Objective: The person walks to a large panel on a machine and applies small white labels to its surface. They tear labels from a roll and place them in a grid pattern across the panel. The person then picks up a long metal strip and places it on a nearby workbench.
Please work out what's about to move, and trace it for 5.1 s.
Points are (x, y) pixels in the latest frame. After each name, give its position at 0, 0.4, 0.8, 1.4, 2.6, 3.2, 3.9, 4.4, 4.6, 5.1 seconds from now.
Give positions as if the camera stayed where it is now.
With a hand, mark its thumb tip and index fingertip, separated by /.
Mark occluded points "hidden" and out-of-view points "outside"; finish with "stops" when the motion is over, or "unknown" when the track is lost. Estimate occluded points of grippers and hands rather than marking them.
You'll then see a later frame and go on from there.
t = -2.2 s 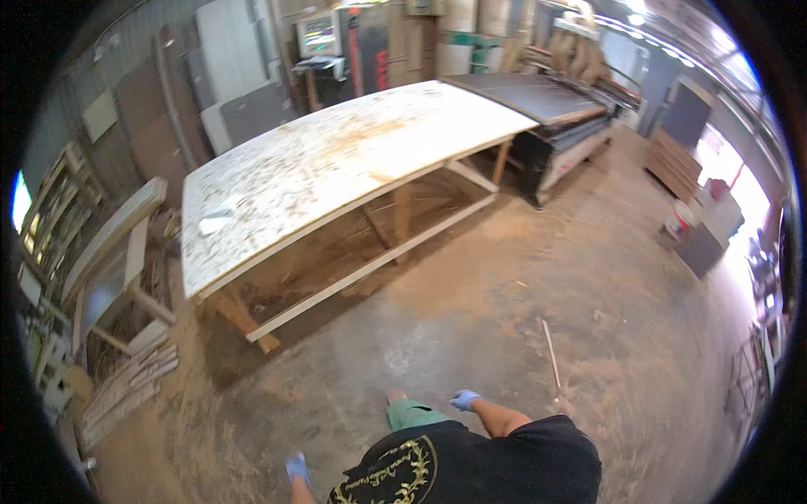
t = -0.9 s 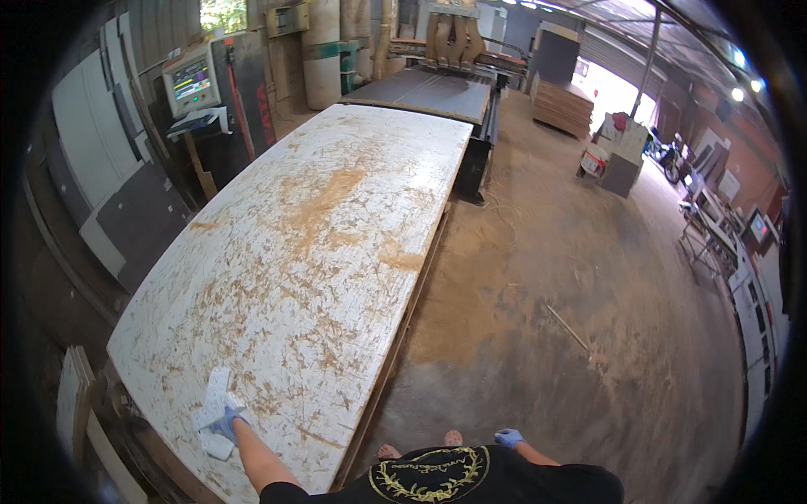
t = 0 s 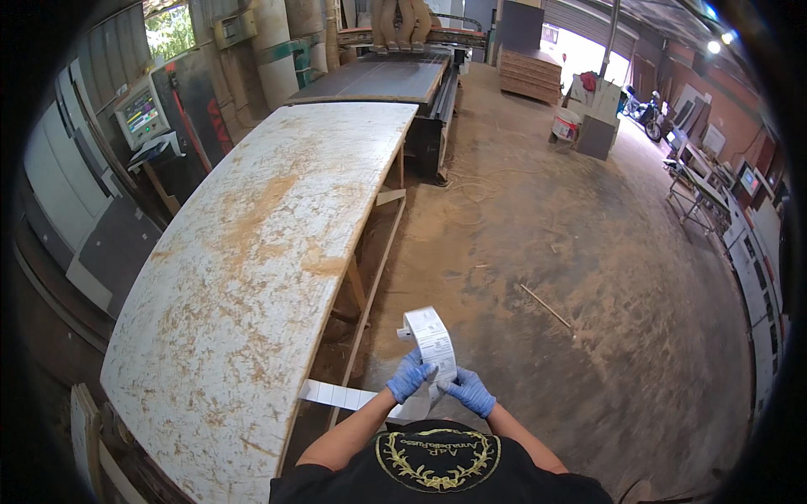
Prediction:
long white strip of printed labels: (431, 343) (500, 297) (492, 223) (508, 164) (528, 108) (532, 111) (528, 87) (514, 75) (512, 73) (507, 69)
left hand: (436, 364)/(438, 345) (485, 295)/(481, 284) (473, 213)/(467, 203) (495, 163)/(485, 149) (524, 120)/(524, 123) (506, 97)/(504, 96) (515, 94)/(515, 98) (508, 88)/(508, 93) (510, 85)/(506, 90) (505, 84)/(500, 85)
right hand: (440, 383)/(438, 375) (494, 371)/(491, 365) (502, 306)/(501, 304) (521, 258)/(518, 260) (528, 148)/(526, 149) (581, 189)/(580, 192) (538, 113)/(537, 112) (513, 89)/(510, 88) (508, 84)/(506, 82) (506, 84)/(503, 82)

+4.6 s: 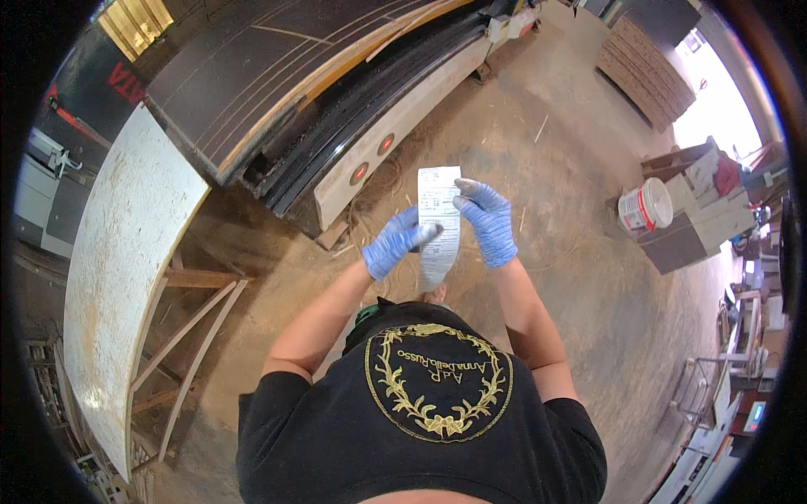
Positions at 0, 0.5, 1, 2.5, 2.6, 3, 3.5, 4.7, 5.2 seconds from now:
long white strip of printed labels: (438, 220) (455, 165) (422, 125) (372, 45) (372, 45) (373, 48) (374, 53) (371, 68) (362, 89)
left hand: (441, 228)/(442, 215) (459, 184)/(449, 167) (422, 135)/(413, 122) (376, 44)/(362, 46) (376, 45)/(362, 46) (373, 47)/(362, 49) (372, 53)/(362, 54) (375, 82)/(363, 76) (367, 91)/(353, 90)
right hand: (458, 202)/(458, 184) (472, 176)/(466, 160) (436, 124)/(429, 114) (420, 4)/(420, 5) (421, 3)/(421, 4) (410, 17)/(411, 15) (397, 31)/(393, 28) (365, 50)/(366, 55) (375, 42)/(375, 36)

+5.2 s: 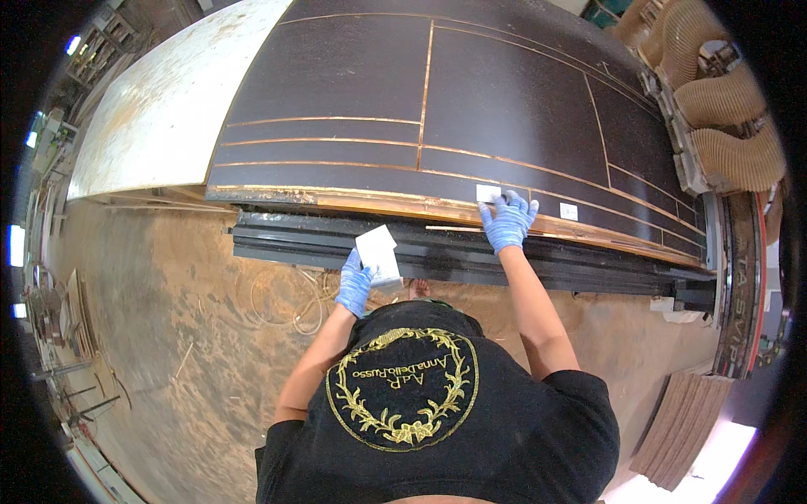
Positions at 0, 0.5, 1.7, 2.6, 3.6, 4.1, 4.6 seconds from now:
long white strip of printed labels: (378, 255) (361, 241) (308, 265) (324, 226) (338, 229) (330, 206) (306, 197)
left hand: (376, 264)/(370, 244) (362, 251)/(353, 228) (309, 283)/(302, 257) (322, 235)/(316, 209) (336, 241)/(330, 215) (327, 206)/(319, 178) (287, 170)/(281, 147)
right hand: (484, 205)/(501, 193) (380, 249)/(375, 227) (399, 163)/(401, 149) (333, 227)/(330, 215) (478, 176)/(493, 166) (379, 189)/(377, 179) (345, 210)/(334, 212)

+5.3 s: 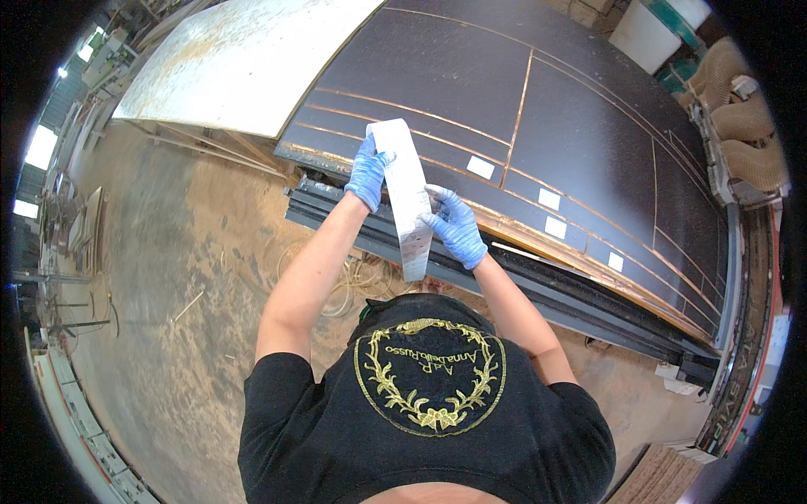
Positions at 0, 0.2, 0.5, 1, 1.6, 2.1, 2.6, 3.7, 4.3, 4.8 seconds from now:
long white strip of printed labels: (406, 189) (410, 189) (400, 208) (374, 226) (373, 208) (359, 189) (372, 200) (372, 190) (354, 175) (365, 193)
left hand: (394, 155)/(391, 133) (397, 158)/(396, 139) (373, 179)/(366, 160) (362, 220)/(355, 202) (373, 206)/(370, 181) (334, 151)/(338, 135) (347, 160)/(352, 152) (359, 189)/(362, 174) (319, 116)/(332, 114) (338, 141)/(351, 137)
right hand: (423, 217)/(425, 191) (428, 214)/(425, 199) (427, 212)/(427, 206) (477, 139)/(486, 128) (461, 169)/(456, 165) (388, 230)/(384, 220) (394, 226)/(388, 212) (459, 134)/(474, 113) (380, 207)/(377, 199) (397, 222)/(383, 203)

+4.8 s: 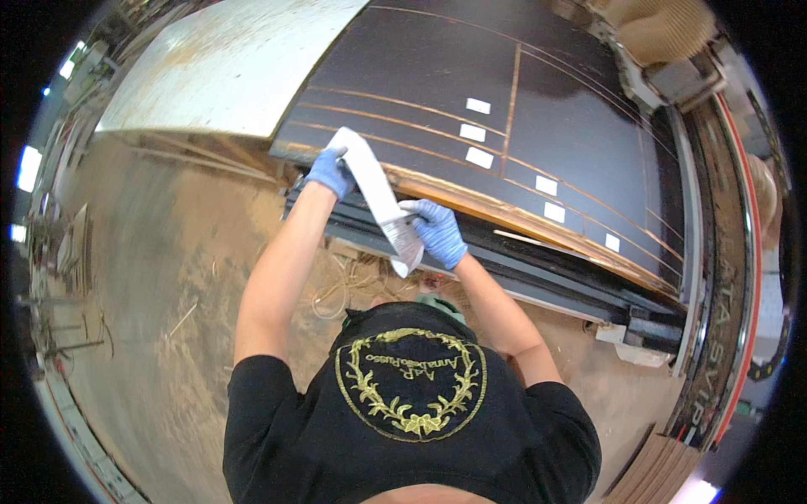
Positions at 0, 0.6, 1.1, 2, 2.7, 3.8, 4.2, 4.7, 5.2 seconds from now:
long white strip of printed labels: (378, 195) (389, 207) (382, 225) (485, 345) (530, 493) (608, 478) (590, 415) (582, 355) (589, 306)
small white label: hidden hidden hidden hidden hidden hidden (635, 438) (630, 358) (660, 291)
left hand: (345, 145)/(354, 140) (354, 184)/(357, 179) (362, 203)/(357, 186) (449, 368)/(473, 330) (483, 477)/(508, 469) (585, 473)/(592, 469) (578, 434)/(582, 419) (581, 362)/(583, 345) (588, 317)/(586, 299)
right hand: (415, 222)/(401, 206) (441, 229)/(434, 219) (594, 175)/(606, 175) (506, 358)/(547, 333) outside (624, 489)/(623, 489) (633, 442)/(630, 441) (631, 361)/(631, 357) (660, 295)/(665, 292)

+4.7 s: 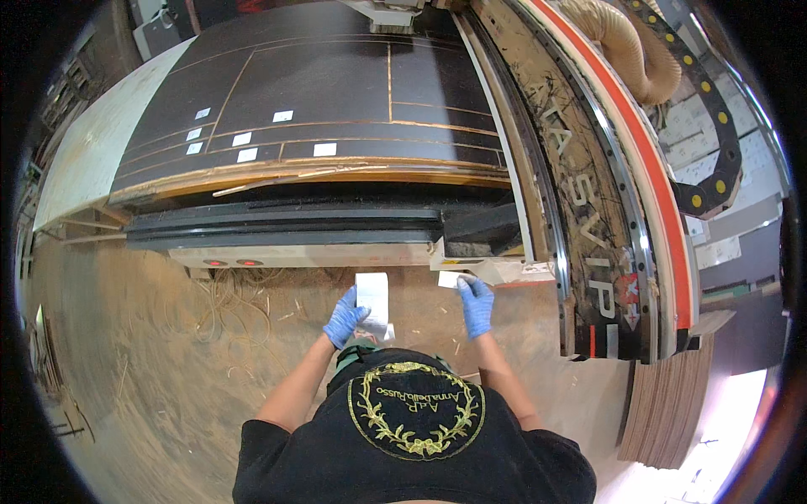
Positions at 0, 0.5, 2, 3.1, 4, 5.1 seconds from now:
long white strip of printed labels: (372, 300) (355, 244) (361, 197) (326, 195) (403, 195) (387, 181)
small white label: (449, 278) (479, 188) (474, 161) stops
small white label: hidden hidden hidden hidden (474, 153) (489, 139)
left hand: (371, 309)/(370, 288) (354, 255)/(352, 238) (359, 202)/(356, 191) (330, 208)/(327, 188) (398, 203)/(398, 191) (389, 189)/(379, 176)
right hand: (461, 283)/(461, 278) (485, 192)/(492, 187) (448, 168)/(455, 167) (336, 206)/(337, 191) (478, 160)/(478, 158) (438, 162)/(435, 159)

